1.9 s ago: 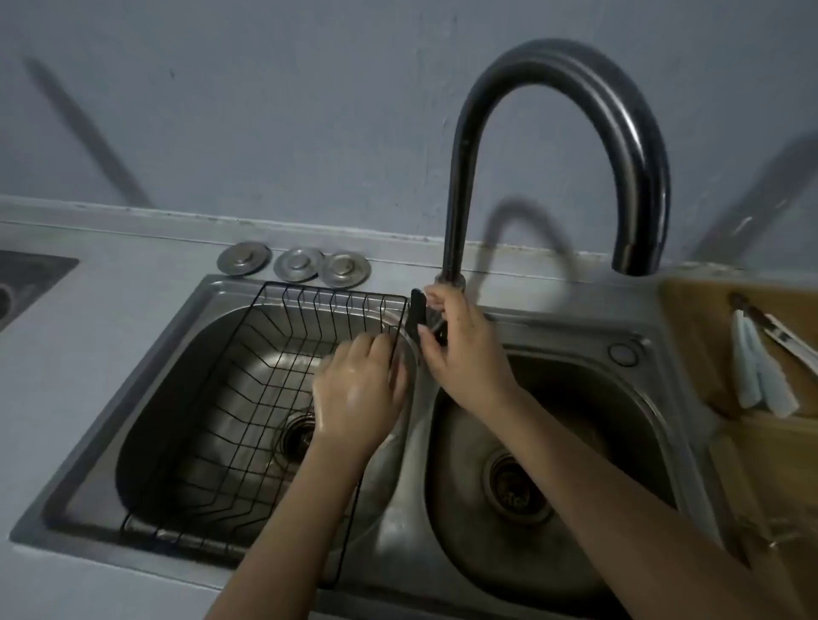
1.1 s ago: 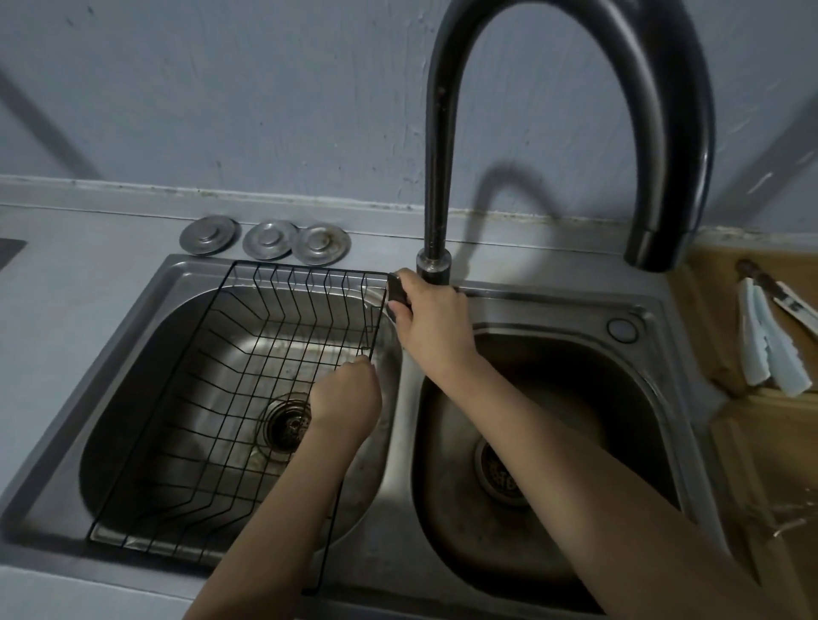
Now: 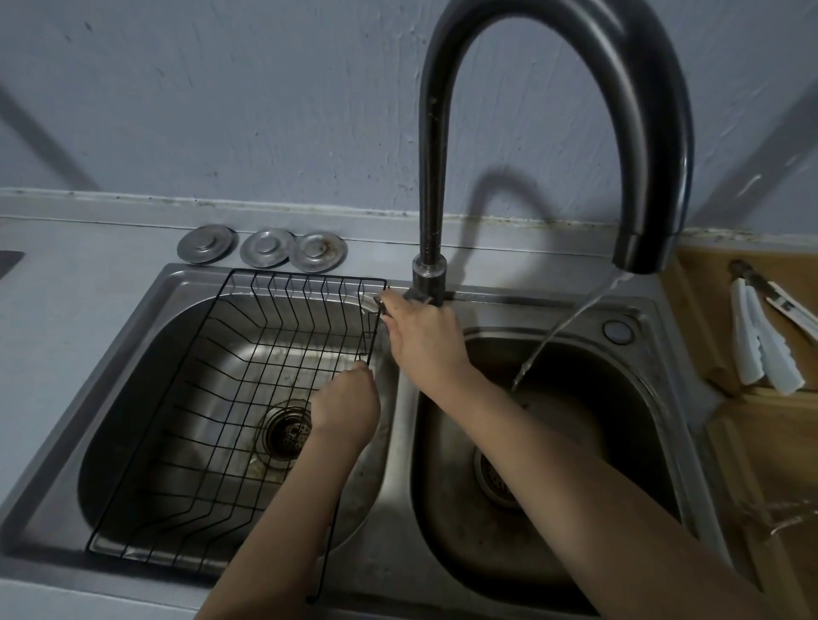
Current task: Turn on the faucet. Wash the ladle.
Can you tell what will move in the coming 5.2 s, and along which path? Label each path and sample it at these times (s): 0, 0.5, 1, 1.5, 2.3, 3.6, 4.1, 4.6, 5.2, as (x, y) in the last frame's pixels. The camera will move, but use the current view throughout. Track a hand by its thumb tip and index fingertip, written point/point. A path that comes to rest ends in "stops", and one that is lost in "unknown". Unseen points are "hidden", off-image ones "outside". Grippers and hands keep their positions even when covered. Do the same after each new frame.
long twisted metal bar spoon with fork end: (783, 508) (783, 508) (783, 508) (783, 508) (813, 427) (635, 431) (643, 433) stops
left hand: (355, 377)/(353, 373) (386, 364)/(355, 346) (687, 509)/(645, 505) (713, 454)/(782, 456) (742, 425)/(771, 409) (565, 416)/(571, 418) (523, 390)/(573, 419) (558, 397)/(576, 418) (561, 394)/(568, 398)
right hand: (395, 319)/(385, 301) (405, 400)/(400, 325) outside/(801, 418) outside outside (588, 420)/(572, 407) (606, 428)/(579, 407) (611, 430)/(582, 400) (614, 432)/(580, 398)

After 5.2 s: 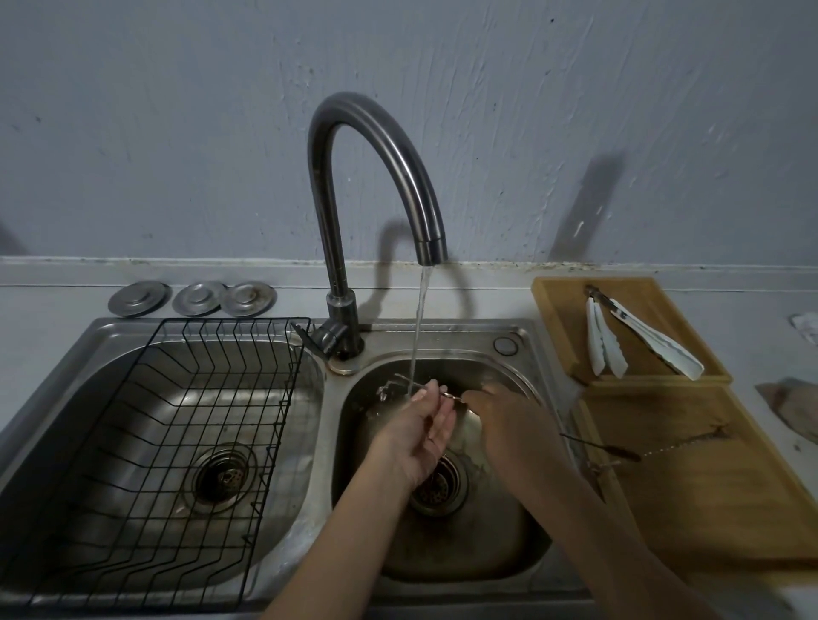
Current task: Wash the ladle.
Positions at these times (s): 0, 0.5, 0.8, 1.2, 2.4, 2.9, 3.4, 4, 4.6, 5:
long twisted metal bar spoon with fork end: (509, 415) (512, 422) (510, 434) (503, 431) (449, 418) (393, 392) (408, 373) (481, 347) (505, 385) (501, 385)
left hand: (444, 387)/(448, 389) (437, 402)/(435, 393) (417, 402)/(418, 392) (411, 389)/(410, 372) (423, 388)/(446, 376) (396, 367)/(416, 343) (405, 385)/(419, 391) (384, 348)/(375, 336) (436, 397)/(448, 387) (410, 388)/(427, 385)
right hand: (479, 408)/(456, 387) (484, 410)/(474, 408) (482, 419)/(474, 416) (486, 419)/(472, 410) (443, 422)/(433, 415) (395, 378)/(386, 396) (406, 359)/(416, 351) (456, 338)/(455, 346) (502, 371)/(486, 382) (496, 374)/(484, 380)

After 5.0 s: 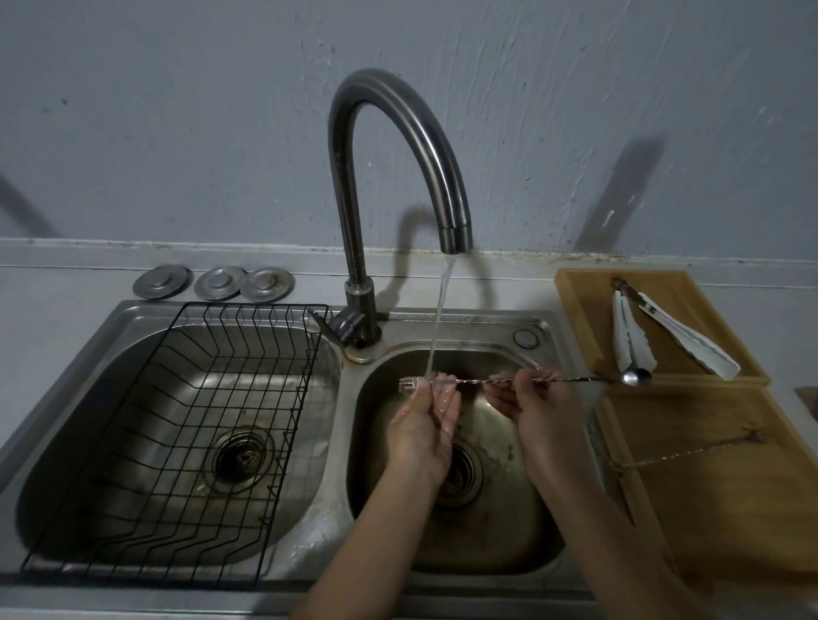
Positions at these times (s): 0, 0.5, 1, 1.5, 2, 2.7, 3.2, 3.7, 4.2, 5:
long twisted metal bar spoon with fork end: (521, 380) (534, 387) (540, 394) (534, 395) (530, 394) (523, 388) (474, 353) (420, 378) (440, 367) (427, 366)
left hand: (428, 379)/(445, 376) (456, 378)/(465, 386) (431, 375)/(465, 388) (459, 387)/(466, 382) (445, 391)/(448, 383) (400, 381)/(434, 364) (454, 388)/(457, 369) (415, 398)/(436, 400) (436, 380)/(450, 392) (427, 380)/(435, 371)
right hand: (517, 368)/(504, 373) (533, 374)/(523, 373) (540, 381)/(529, 381) (536, 381)/(512, 384) (526, 386)/(513, 387) (514, 380)/(512, 381) (466, 350)/(461, 352) (429, 327)/(432, 343) (433, 348)/(426, 344) (455, 342)/(451, 332)

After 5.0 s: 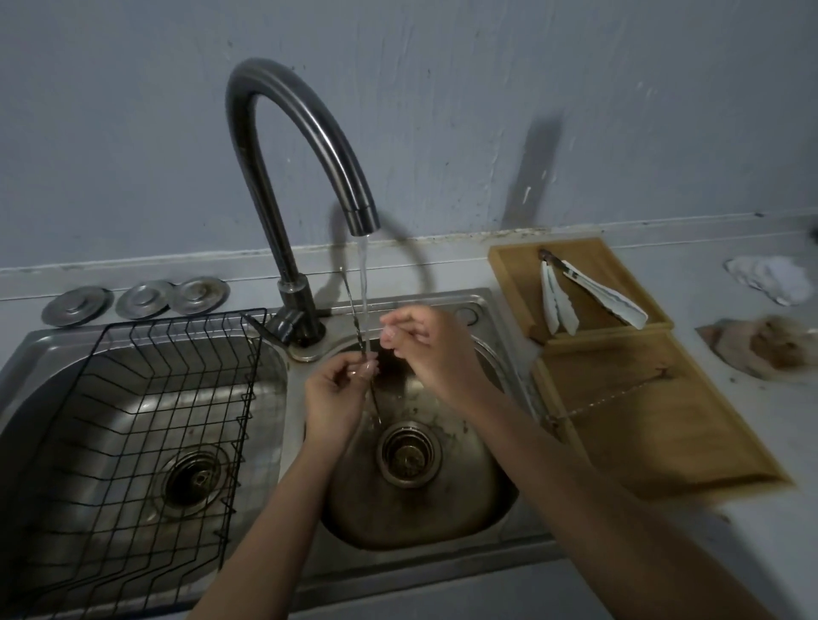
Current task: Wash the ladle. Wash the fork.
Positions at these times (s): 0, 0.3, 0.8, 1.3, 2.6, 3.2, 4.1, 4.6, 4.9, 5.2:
long twisted metal bar spoon with fork end: (363, 352) (377, 368) (439, 422) (442, 452) (417, 475) stops
long twisted metal bar spoon with fork end: (608, 399) (608, 399) (608, 399) (607, 402) (473, 327) (448, 358) (454, 364) stops
left hand: (370, 366)/(376, 357) (380, 378)/(386, 369) (443, 412)/(438, 414) (445, 444)/(448, 450) (400, 384)/(405, 371) (396, 369)/(397, 362) (367, 372)/(404, 375) (352, 377)/(400, 368) (361, 367)/(400, 374) (378, 371)/(404, 376)
right hand: (388, 325)/(384, 316) (393, 326)/(388, 317) (593, 378)/(599, 362) (614, 389)/(612, 392) (476, 313)/(502, 327) (441, 347)/(447, 349) (441, 355)/(454, 356) (440, 350)/(457, 349) (437, 354)/(451, 354) (445, 355)/(458, 355)

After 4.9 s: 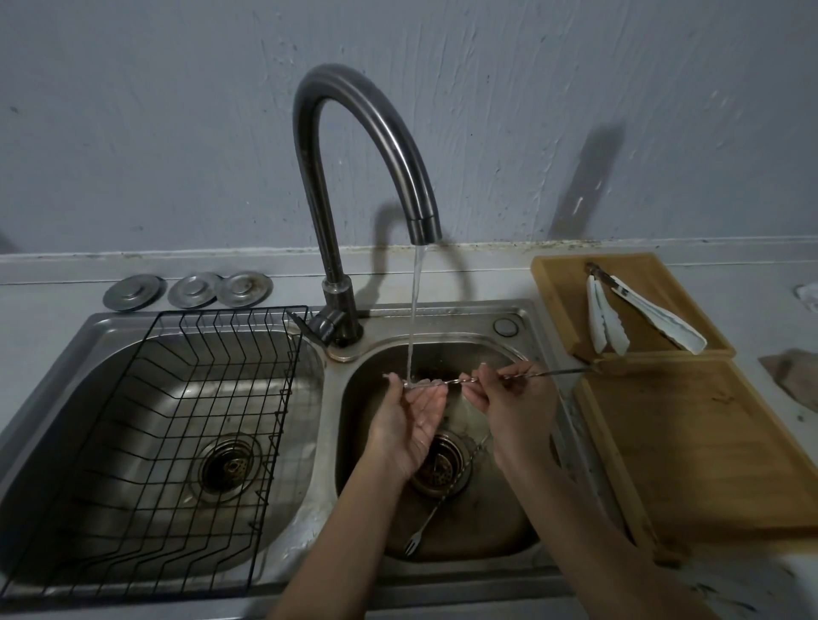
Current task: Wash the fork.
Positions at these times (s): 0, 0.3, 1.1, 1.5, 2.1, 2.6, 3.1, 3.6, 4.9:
long twisted metal bar spoon with fork end: (501, 377) (504, 379) (497, 381) (497, 382) (502, 385) (501, 375) (489, 362) (495, 421) (505, 412)
left hand: (400, 372)/(438, 383) (417, 378)/(443, 386) (428, 391)/(426, 372) (385, 378)/(415, 371) (410, 376)/(432, 376) (424, 410)/(437, 425) (395, 392)/(411, 409) (431, 392)/(438, 388) (420, 377)/(441, 393)
right hand: (480, 366)/(495, 367) (488, 368)/(502, 369) (486, 373)/(500, 371) (484, 374)/(496, 375) (484, 376)/(497, 377) (479, 373)/(483, 371) (479, 367)/(470, 360) (476, 417)/(463, 412) (492, 399)/(475, 392)

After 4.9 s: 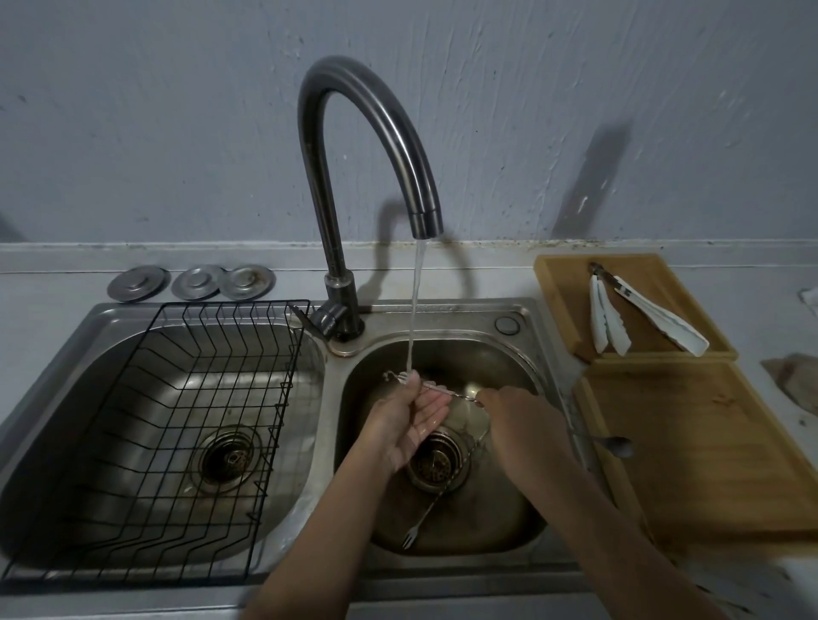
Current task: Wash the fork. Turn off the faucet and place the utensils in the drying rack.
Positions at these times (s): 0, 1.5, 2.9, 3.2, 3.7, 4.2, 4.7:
metal faucet lever handle: (305, 320) (305, 320) (305, 320) (305, 320) (305, 320) (302, 313) (308, 296)
long twisted metal bar spoon with fork end: (504, 409) (504, 420) (498, 408) (471, 406) (411, 367) (411, 349) (448, 379)
left hand: (420, 372)/(441, 389) (430, 381)/(428, 366) (447, 362)/(460, 344) (403, 335)/(429, 339) (354, 310)/(377, 317) (320, 321)/(303, 320) (319, 315)/(301, 301)
right hand: (491, 396)/(475, 389) (497, 424)/(476, 421) (477, 394)/(468, 395) (468, 403)/(457, 404) (407, 377)/(402, 387) (404, 356)/(397, 355) (451, 383)/(444, 394)

